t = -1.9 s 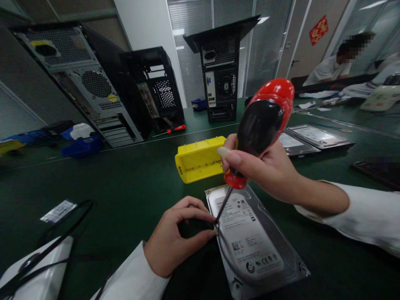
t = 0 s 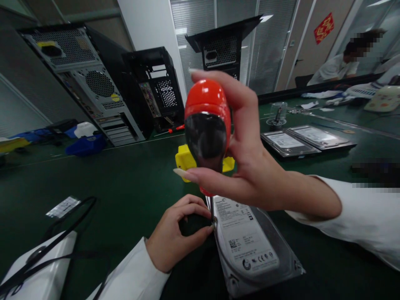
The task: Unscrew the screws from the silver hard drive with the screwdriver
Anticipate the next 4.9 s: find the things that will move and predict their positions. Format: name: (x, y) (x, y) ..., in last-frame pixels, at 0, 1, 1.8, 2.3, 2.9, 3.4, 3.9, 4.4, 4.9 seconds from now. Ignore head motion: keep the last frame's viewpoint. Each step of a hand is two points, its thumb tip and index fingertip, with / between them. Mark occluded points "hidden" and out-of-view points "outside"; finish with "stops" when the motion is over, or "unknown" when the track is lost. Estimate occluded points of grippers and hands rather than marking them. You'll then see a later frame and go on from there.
red and black screwdriver: (208, 137) (205, 146) (219, 140) (215, 141) (203, 145) (209, 148) (217, 151) hidden (224, 146)
left hand: (212, 228)/(214, 221) (223, 222)/(218, 221) (212, 228)/(214, 222) (211, 231)/(213, 226) (212, 233)/(213, 224) (212, 232)/(214, 225) (214, 233)/(214, 226) (217, 237)/(214, 225) (218, 238)/(216, 224)
right hand: (189, 177)/(193, 88) (180, 140)/(170, 111) (221, 116)/(199, 130) (222, 151)/(176, 137) (188, 165)/(172, 131) unknown

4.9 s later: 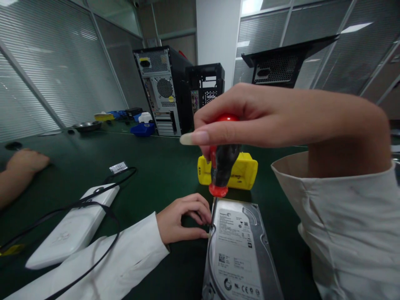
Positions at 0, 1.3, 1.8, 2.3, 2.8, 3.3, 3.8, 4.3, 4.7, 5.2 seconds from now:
right hand: (195, 134)/(199, 157) (204, 146)/(195, 162) unknown

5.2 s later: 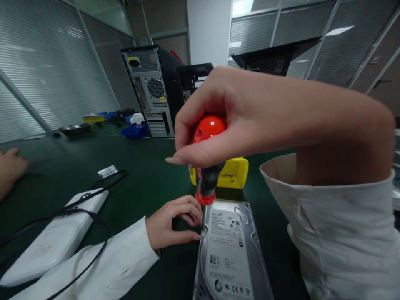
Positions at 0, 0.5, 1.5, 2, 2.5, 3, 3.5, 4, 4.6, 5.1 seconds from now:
red and black screwdriver: (208, 171) (205, 167) (195, 162) (200, 163) (207, 164) (203, 166) (202, 167) (201, 167) (209, 160) (207, 158)
right hand: (180, 162)/(182, 157) (172, 155)/(182, 143) (158, 115)/(162, 138) (176, 129)/(177, 149) (181, 138)/(190, 156) (166, 130)/(184, 156) (186, 145)/(183, 160) (179, 153)/(185, 157) (171, 116)/(205, 145) (183, 121)/(192, 140)

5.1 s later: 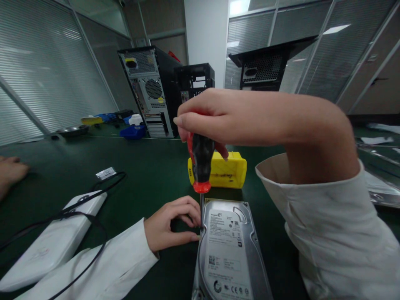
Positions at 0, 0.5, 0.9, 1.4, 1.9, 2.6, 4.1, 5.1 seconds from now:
red and black screwdriver: (201, 158) (199, 160) (200, 164) (198, 166) (195, 167) (197, 162) (190, 166) (194, 162)
right hand: (176, 122)/(187, 141) (163, 128)/(178, 149) (172, 132)/(180, 151) (179, 150)/(174, 161) (178, 155)/(178, 162) (150, 117)/(189, 147) (187, 148)/(156, 135) (183, 143)/(149, 134)

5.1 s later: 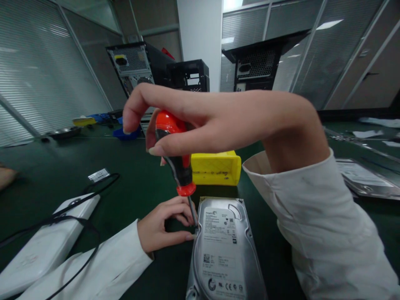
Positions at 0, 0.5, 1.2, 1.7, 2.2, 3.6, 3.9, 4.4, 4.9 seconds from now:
red and black screwdriver: (178, 161) (193, 161) (193, 163) (201, 161) (203, 161) (196, 154) (188, 156) (187, 156) (177, 160)
right hand: (164, 141)/(128, 133) (179, 143)/(139, 134) (163, 132)/(151, 133) (175, 140)/(158, 138) (185, 146)/(156, 136) (190, 153)/(171, 146) (162, 144)/(169, 149) (173, 145)/(151, 126) (165, 162)/(133, 145)

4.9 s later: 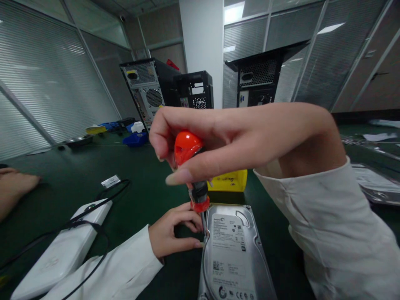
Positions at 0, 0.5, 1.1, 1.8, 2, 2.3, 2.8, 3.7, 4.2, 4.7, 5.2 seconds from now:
red and black screwdriver: (195, 173) (201, 170) (196, 170) (197, 164) (196, 163) (194, 170) (198, 171) (198, 176) (202, 175) (194, 170) (197, 166)
left hand: (202, 246)/(207, 234) (202, 247)/(207, 233) (202, 246)/(206, 232) (204, 245)/(208, 233) (204, 245)/(208, 233) (202, 244)/(205, 233) (202, 245)/(206, 233) (203, 245)/(205, 235) (203, 244)/(205, 234) (205, 237)/(211, 228) (207, 220)/(213, 224)
right hand: (186, 176)/(159, 161) (192, 168)/(174, 159) (195, 168)/(160, 156) (169, 150)/(170, 155) (170, 147)/(170, 145) (178, 163)/(153, 149) (193, 160)/(176, 166) (189, 169)/(146, 166) (202, 179)/(160, 159) (171, 170)/(161, 157) (175, 165)/(162, 154)

